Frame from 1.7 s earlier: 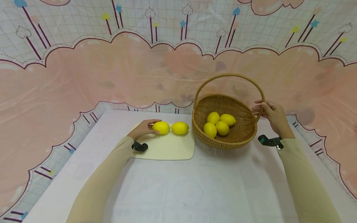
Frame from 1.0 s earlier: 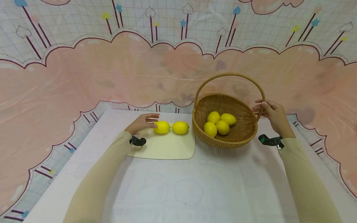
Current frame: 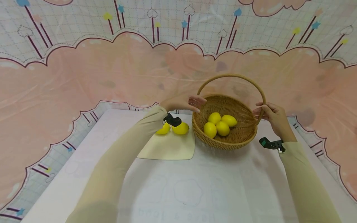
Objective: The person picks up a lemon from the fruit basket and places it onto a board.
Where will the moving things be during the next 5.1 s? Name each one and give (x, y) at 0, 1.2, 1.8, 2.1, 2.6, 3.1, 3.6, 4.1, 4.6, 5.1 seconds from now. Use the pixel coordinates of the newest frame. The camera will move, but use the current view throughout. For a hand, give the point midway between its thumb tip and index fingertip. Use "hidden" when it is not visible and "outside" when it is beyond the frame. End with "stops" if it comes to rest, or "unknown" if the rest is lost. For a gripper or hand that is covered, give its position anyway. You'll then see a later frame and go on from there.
yellow lemon: (223, 129) (223, 129) (223, 129) (223, 129) (224, 131) (225, 133) (225, 133) (224, 135) stops
left hand: (199, 107) (225, 121) (221, 125) (221, 126) (220, 127) (222, 129) (223, 131) (222, 133) stops

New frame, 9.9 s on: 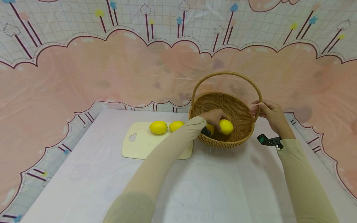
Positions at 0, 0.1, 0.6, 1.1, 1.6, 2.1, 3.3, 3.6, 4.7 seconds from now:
yellow lemon: (225, 127) (226, 126) (229, 115) (226, 109) (211, 112) (185, 111) (142, 116) (140, 118) (138, 126)
left hand: (222, 126) (223, 125) (227, 115) (224, 109) (209, 111) (182, 111) (140, 115) (137, 118) (135, 125)

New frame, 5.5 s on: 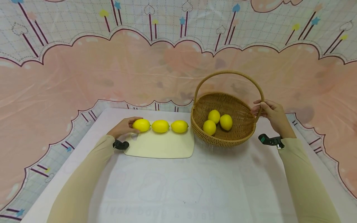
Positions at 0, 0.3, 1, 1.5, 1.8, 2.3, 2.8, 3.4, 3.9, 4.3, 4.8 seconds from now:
left hand: (138, 125) (139, 125) (139, 123) (139, 125) (139, 125) (139, 125) (140, 126) (138, 117) (157, 109) (184, 110) (208, 110)

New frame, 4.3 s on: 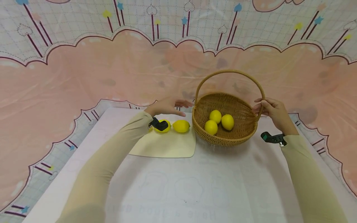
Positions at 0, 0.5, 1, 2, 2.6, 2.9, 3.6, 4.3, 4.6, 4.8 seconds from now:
yellow lemon: (211, 128) (211, 128) (211, 128) (211, 128) (214, 130) (213, 129) (217, 129) stops
left hand: (186, 110) (210, 109) (214, 115) (214, 124) (214, 127) stops

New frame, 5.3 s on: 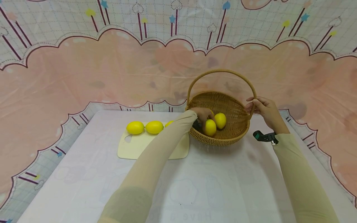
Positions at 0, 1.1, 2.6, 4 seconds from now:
yellow lemon: (210, 128) (219, 105) (178, 114) (176, 141)
left hand: (207, 126) (216, 105) (173, 114) (172, 140)

